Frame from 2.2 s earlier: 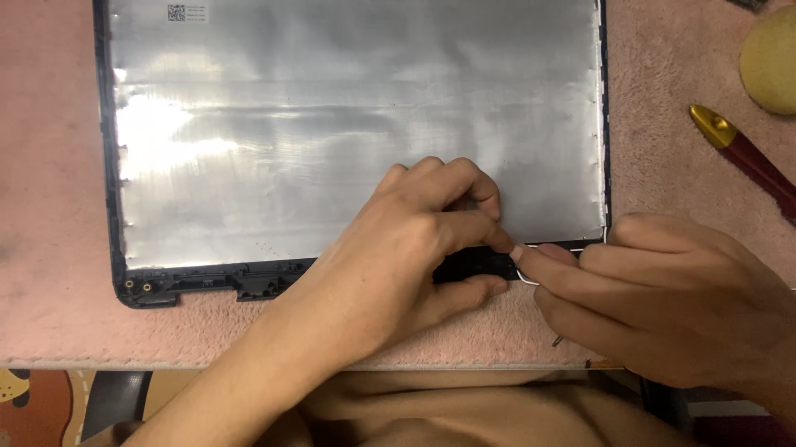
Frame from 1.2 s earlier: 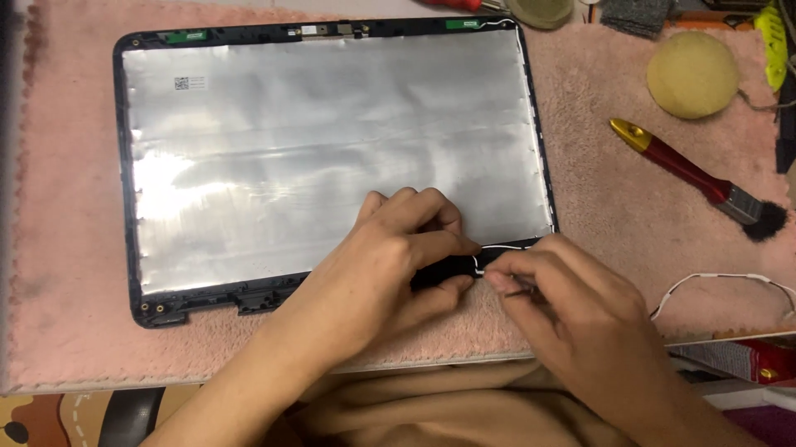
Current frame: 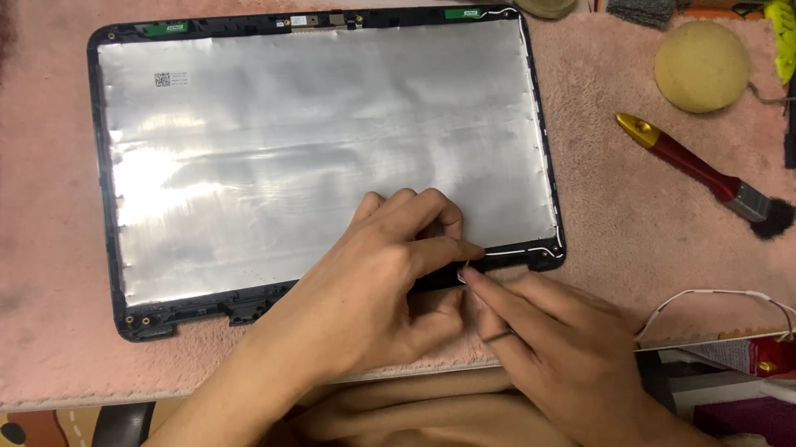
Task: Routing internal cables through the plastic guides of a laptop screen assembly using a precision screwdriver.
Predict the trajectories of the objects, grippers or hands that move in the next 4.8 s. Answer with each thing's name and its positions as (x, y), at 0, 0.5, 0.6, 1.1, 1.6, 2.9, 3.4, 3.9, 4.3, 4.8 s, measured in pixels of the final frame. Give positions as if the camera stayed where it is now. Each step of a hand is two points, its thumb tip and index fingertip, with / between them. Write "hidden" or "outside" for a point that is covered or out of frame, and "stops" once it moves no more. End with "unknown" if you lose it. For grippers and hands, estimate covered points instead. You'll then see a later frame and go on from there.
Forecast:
thin white antenna cable: (463, 277) (478, 290) (480, 291) (482, 289) (486, 287) (485, 294) (485, 290) (485, 289) (482, 288) (492, 286)
silver precision screwdriver: (501, 335) hidden hidden hidden hidden (532, 309) (520, 304) (530, 304) (541, 234) (519, 254)
left hand: (457, 303)/(485, 258) (467, 294)/(488, 259) (466, 292)/(488, 257) (469, 295)/(481, 262) (476, 282)/(471, 255) (484, 292)/(472, 260) (484, 298)/(474, 270) (483, 294)/(472, 266) (471, 291)/(459, 263) (468, 288)/(461, 260)
right hand: (505, 296)/(470, 275) (524, 277)/(503, 250) (518, 263)/(505, 243) (504, 262)/(491, 260) (499, 248)/(493, 243) (522, 282)/(513, 260) (535, 267)/(488, 256) (535, 264)/(503, 251) (505, 263)/(496, 244) (509, 256)/(511, 261)

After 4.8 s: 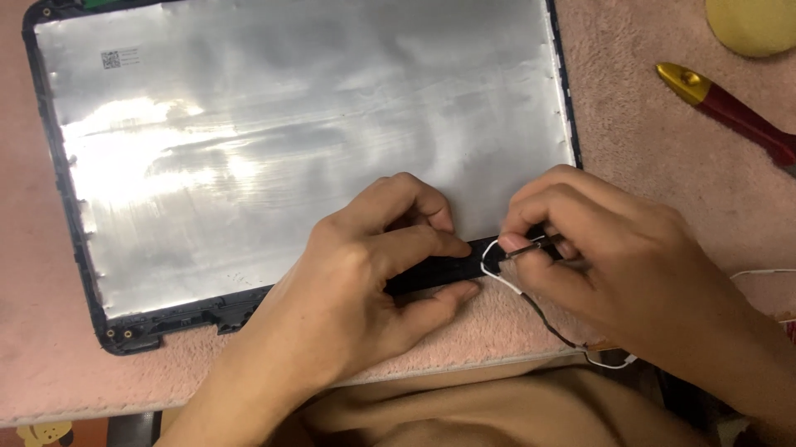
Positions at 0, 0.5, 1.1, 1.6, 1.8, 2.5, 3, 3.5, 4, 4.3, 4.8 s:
silver precision screwdriver: (535, 245) (540, 241) (542, 238) (526, 261) (525, 264) (566, 236) (555, 230) (553, 232) (579, 223) (557, 267) (572, 261)
left hand: (475, 291)/(467, 257) (479, 291)/(474, 260) (486, 290)/(476, 255) (485, 286)/(477, 251) (487, 285)/(478, 252) (477, 283)/(473, 247) (490, 280)/(479, 241) (472, 270)/(463, 239) (475, 259)/(459, 201) (476, 265)/(456, 186) (482, 261)/(455, 178)
right hand: (524, 248)/(526, 254) (523, 239)/(516, 248) (506, 238)/(510, 235) (543, 238)/(498, 242) (550, 238)/(500, 247) (526, 245)/(495, 245) (501, 246)/(484, 179) (525, 249)/(530, 236) (514, 262)/(496, 180) (540, 234)/(503, 256) (577, 208)/(512, 231)

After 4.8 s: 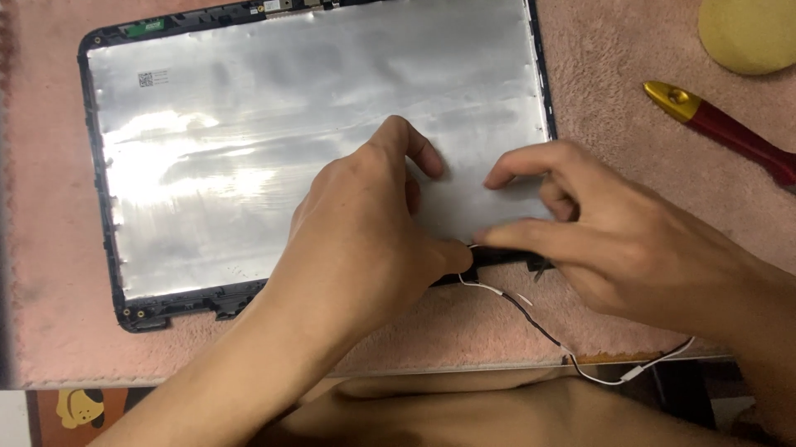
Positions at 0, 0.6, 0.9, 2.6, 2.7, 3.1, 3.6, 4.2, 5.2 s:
thin white antenna cable: (486, 287) (492, 290) (487, 289) (477, 290) (475, 290) (472, 292) (479, 291) (472, 298) (475, 289)
silver precision screwdriver: (542, 268) (633, 266) (630, 294) (497, 258) (495, 256) (507, 251) (515, 248) (508, 268) (523, 327)
left hand: (453, 264)/(432, 185) (444, 248)/(464, 243) (424, 282)/(416, 250) unknown
right hand: (550, 218)/(486, 238) (591, 248)/(578, 241) (580, 278)/(567, 263) (480, 268)/(467, 253) (473, 259)/(488, 260) (479, 260)/(483, 254) (484, 254)/(487, 250) (472, 255)/(473, 255) (521, 286)/(472, 261)

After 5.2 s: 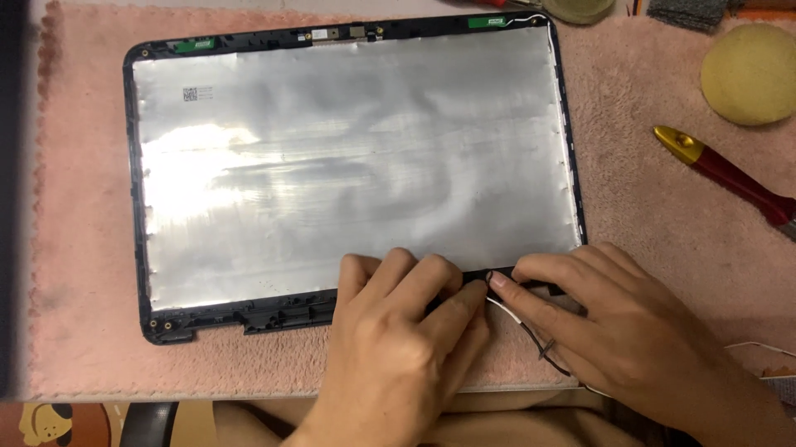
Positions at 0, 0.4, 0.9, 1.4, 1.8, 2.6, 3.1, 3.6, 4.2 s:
thin white antenna cable: (505, 309) (506, 311) (507, 306) (507, 308) (511, 298) (501, 298) (490, 299) (507, 299) (536, 301)
silver precision screwdriver: (547, 348) (559, 351) (565, 350) (599, 370) (595, 370) (575, 361) (552, 358) (583, 343) (668, 342)
left hand: (488, 295)/(478, 283) (482, 292)/(470, 290) (487, 305)/(495, 272) (488, 302)/(491, 275) (479, 304)/(491, 270) (492, 301)/(497, 279) (483, 300)/(496, 277) (492, 305)/(494, 273) (463, 314)/(493, 268)
right hand: (543, 308)/(499, 282) (548, 318)/(499, 284) (555, 309)/(502, 286) (521, 362)/(530, 315) (566, 336)/(529, 303) (543, 316)/(517, 291) (520, 327)/(499, 297) (553, 313)/(529, 295) (611, 326)/(602, 307)

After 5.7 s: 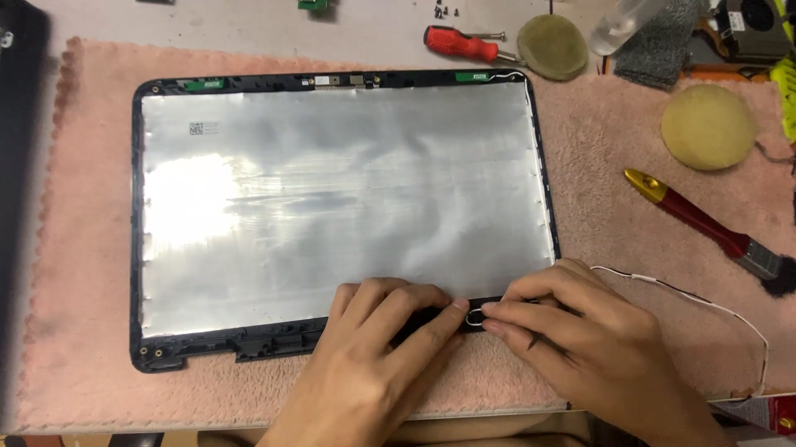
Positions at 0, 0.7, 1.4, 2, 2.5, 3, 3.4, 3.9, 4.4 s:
silver precision screwdriver: (534, 339) (520, 347) (553, 291) (564, 297) (544, 321) (532, 350) (545, 323) (557, 316) (549, 334)
left hand: (449, 341)/(464, 300) (436, 338)/(460, 294) (436, 332)/(462, 301) (462, 328)/(464, 303) (461, 329)/(466, 302) (457, 330)/(469, 303) (451, 334)/(473, 300) (462, 332)/(471, 309) (467, 328)/(470, 306)
right hand: (494, 321)/(487, 312) (503, 317)/(473, 301) (551, 291)/(535, 272) (547, 287)/(526, 294) (516, 320)/(517, 313) (514, 355)/(506, 344) (530, 322)/(511, 318) (534, 315)/(541, 307) (520, 333)/(518, 324)

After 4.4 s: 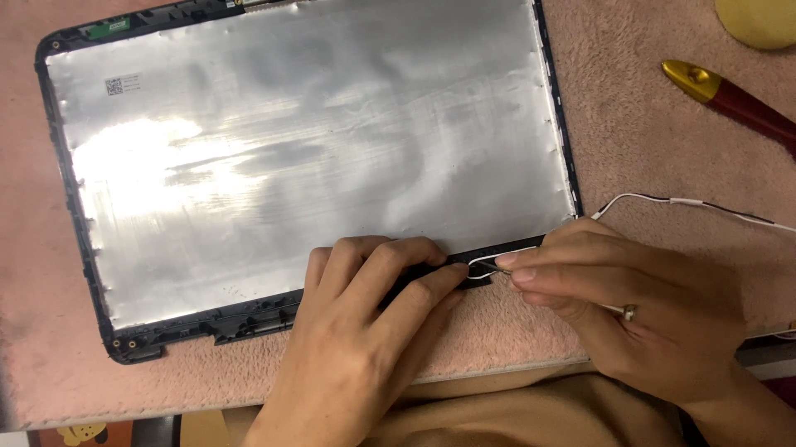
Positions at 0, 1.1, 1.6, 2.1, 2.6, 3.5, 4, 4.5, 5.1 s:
silver precision screwdriver: (560, 289) (576, 273) (684, 254) (530, 253) (516, 232) (515, 244) (526, 254) (522, 253) (522, 293)
left hand: (458, 291)/(459, 265) (460, 289)/(458, 264) (453, 276)/(459, 272) (378, 323)/(365, 280) (400, 334)/(402, 287) (431, 320)/(433, 277) (444, 320)/(449, 268) (446, 301)/(458, 265) (426, 297)/(461, 260)
right hand: (523, 290)/(520, 281) (554, 273)/(540, 271) (663, 235)/(599, 208) (503, 273)/(499, 259) (502, 266)/(514, 263) (504, 260)/(512, 251) (517, 252)/(501, 251) (509, 258)/(491, 250) (532, 283)/(485, 265)

